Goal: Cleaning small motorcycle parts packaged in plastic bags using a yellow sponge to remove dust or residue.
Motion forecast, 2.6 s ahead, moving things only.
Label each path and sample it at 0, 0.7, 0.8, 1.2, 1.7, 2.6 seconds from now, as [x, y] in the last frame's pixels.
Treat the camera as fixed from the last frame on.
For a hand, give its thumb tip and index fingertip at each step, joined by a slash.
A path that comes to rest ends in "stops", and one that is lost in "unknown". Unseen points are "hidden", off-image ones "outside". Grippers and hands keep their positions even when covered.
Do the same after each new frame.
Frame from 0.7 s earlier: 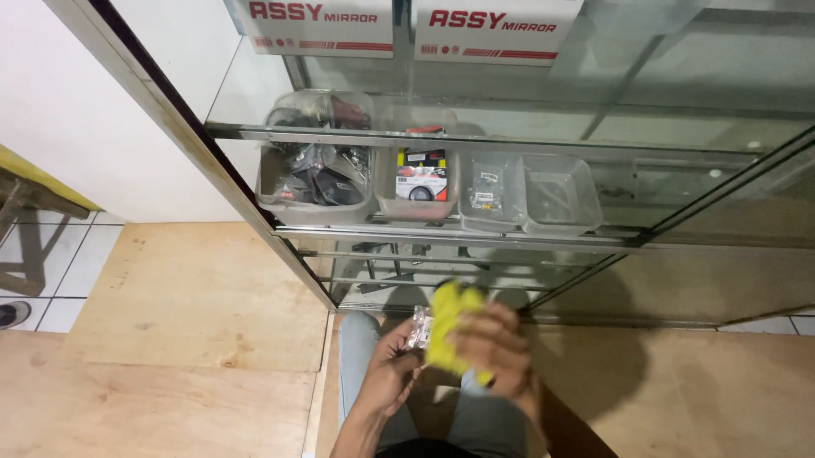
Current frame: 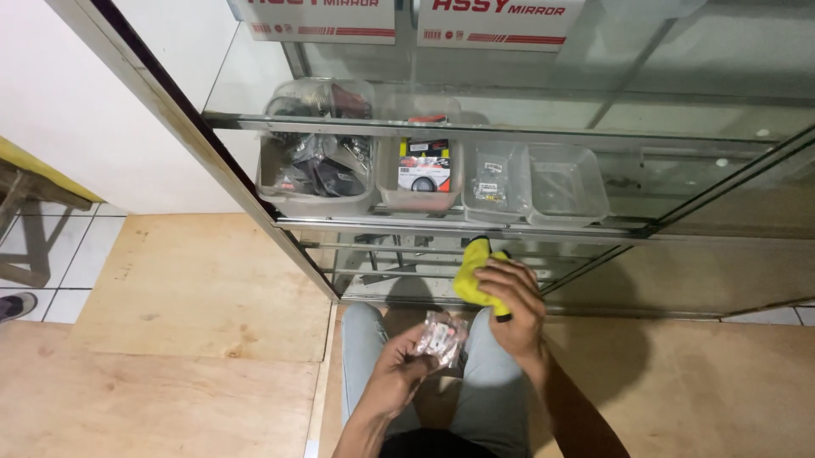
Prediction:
yellow sponge cloth: [483, 276] [451, 335] [459, 321] [455, 340] [445, 329] [486, 283]
small clear plastic bag of parts: [441, 340] [420, 322] [425, 327] [422, 325] [416, 324] [424, 327]
left hand: [434, 372]/[450, 318] [433, 351]/[438, 307] [432, 351]/[436, 312] [432, 360]/[441, 312] [425, 353]/[432, 311] [423, 357]/[433, 310]
right hand: [483, 284]/[477, 287] [444, 365]/[445, 363] [444, 344]/[454, 338] [452, 368]/[449, 366] [439, 361]/[434, 354] [479, 299]/[480, 294]

